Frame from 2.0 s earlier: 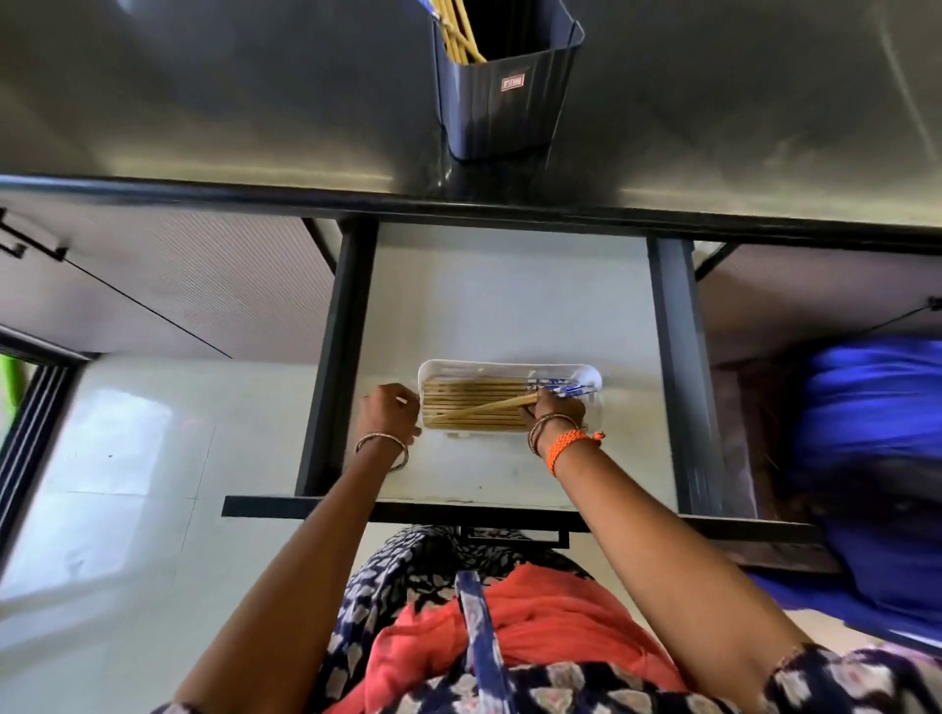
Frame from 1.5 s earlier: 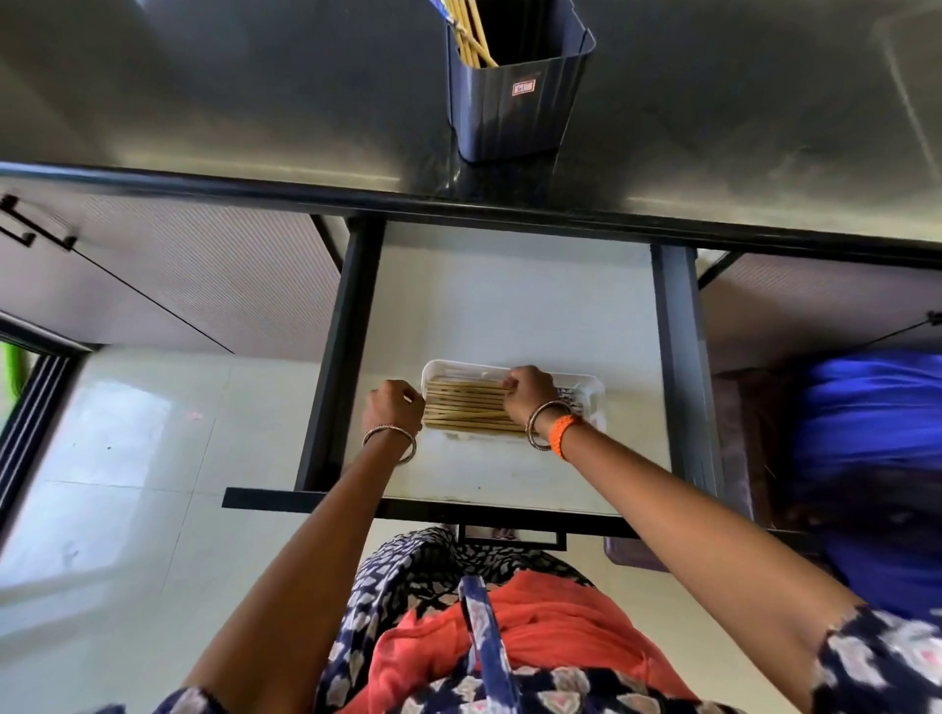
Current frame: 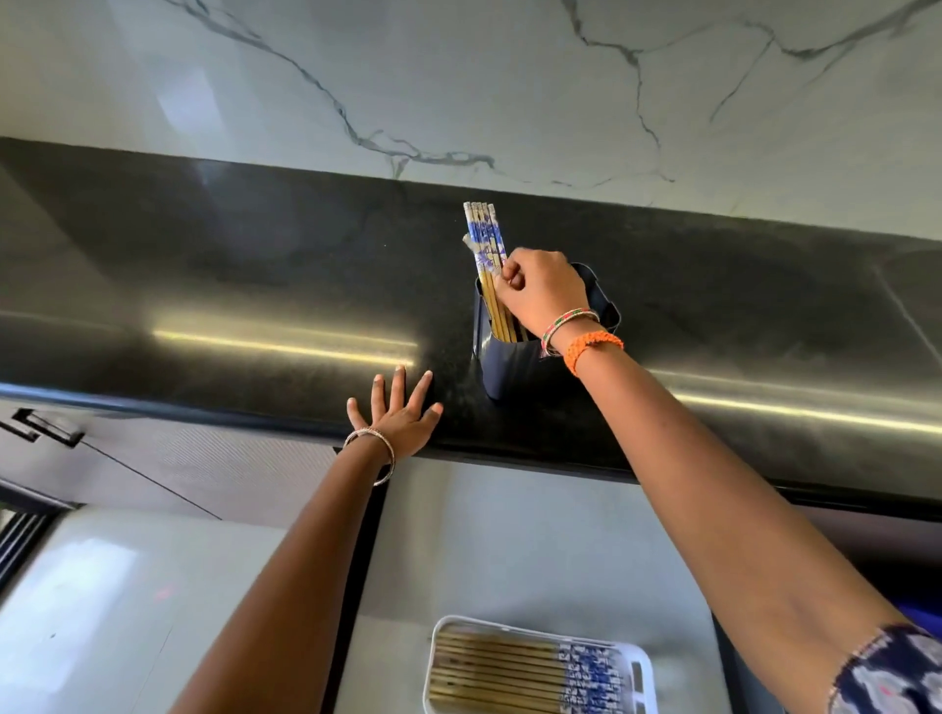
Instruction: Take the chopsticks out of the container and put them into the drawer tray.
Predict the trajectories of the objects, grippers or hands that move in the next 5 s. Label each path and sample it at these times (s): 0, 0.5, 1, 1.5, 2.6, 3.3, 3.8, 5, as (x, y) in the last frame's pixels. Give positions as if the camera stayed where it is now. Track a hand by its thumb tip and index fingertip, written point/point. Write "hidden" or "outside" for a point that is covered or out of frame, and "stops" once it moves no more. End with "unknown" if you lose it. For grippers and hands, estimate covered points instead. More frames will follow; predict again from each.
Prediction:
wooden chopsticks with blue-white tops: (503, 289) (510, 285) (678, 289) (568, 663) (516, 674) hidden hidden hidden
wooden chopsticks with blue-white tops: hidden hidden (491, 283) (491, 283) (491, 283) (491, 283) (486, 277) (555, 549)
left hand: (437, 406)/(429, 372) (436, 405)/(430, 372) (437, 433)/(432, 390) (430, 649)/(425, 630) (429, 676)/(428, 676) (421, 511)/(425, 495) (433, 414)/(412, 379) (395, 532)/(420, 522)
right hand: (500, 275)/(506, 280) (491, 266)/(500, 268) (693, 277)/(694, 281) (589, 650)/(594, 654) (534, 694)/(508, 634) (550, 492)/(520, 482) (489, 248)/(484, 247) (614, 539)/(623, 539)

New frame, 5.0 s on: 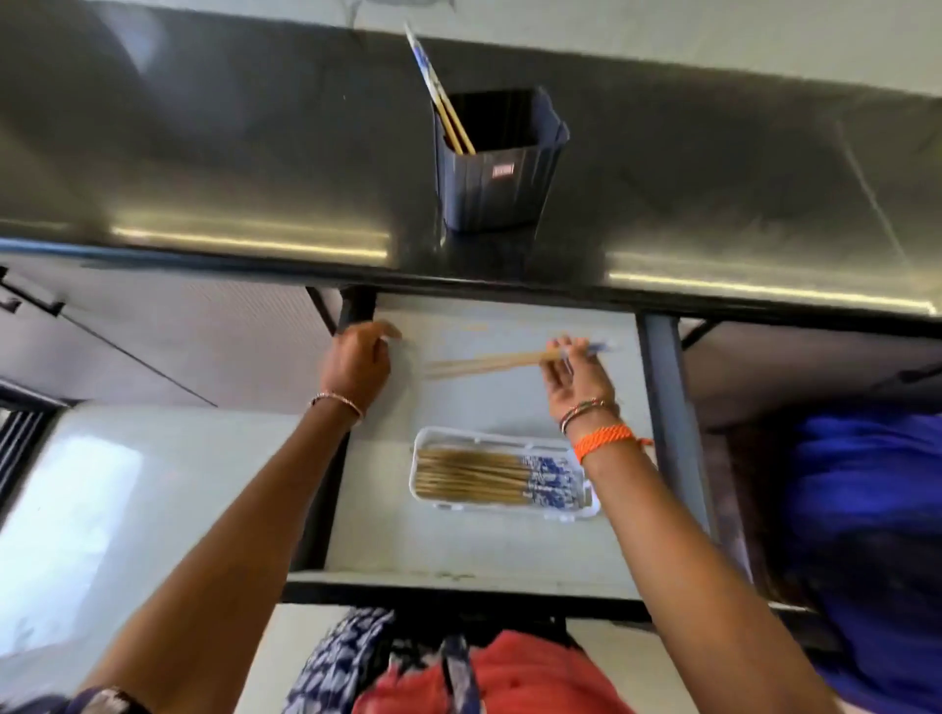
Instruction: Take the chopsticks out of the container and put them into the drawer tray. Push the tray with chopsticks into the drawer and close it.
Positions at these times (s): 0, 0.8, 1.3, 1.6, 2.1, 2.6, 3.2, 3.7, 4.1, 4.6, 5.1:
wooden chopsticks with blue-white tops: (517, 359) (503, 422) (496, 456) hidden hidden hidden hidden hidden hidden hidden hidden
wooden chopsticks with blue-white tops: (443, 106) (443, 106) (443, 106) (443, 106) (443, 106) (456, 66) (532, 422) (508, 463) (498, 472) (497, 468) hidden
left hand: (374, 343)/(397, 339) (416, 465)/(413, 461) (415, 468)/(410, 460) (402, 393)/(406, 375) (374, 227)/(370, 224) (376, 228)/(367, 217) (390, 421)/(398, 420) (405, 453)/(411, 456) (406, 455)/(414, 458) (413, 459)/(411, 455) (485, 570)/(482, 539)

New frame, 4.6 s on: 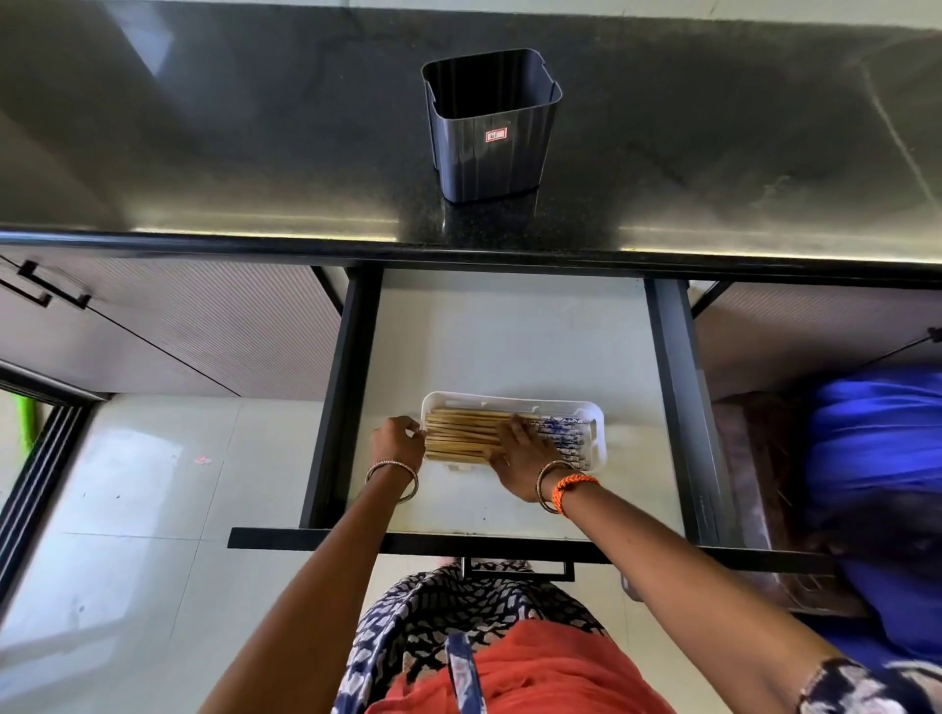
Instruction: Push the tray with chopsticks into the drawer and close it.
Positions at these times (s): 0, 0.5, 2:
black-framed kitchen drawer: (511, 402) (522, 409) (514, 279)
left hand: (421, 433)/(419, 430) (490, 533)/(488, 505) (459, 285)/(454, 240)
right hand: (492, 448)/(504, 422) (528, 560)/(532, 538) (557, 273)/(554, 250)

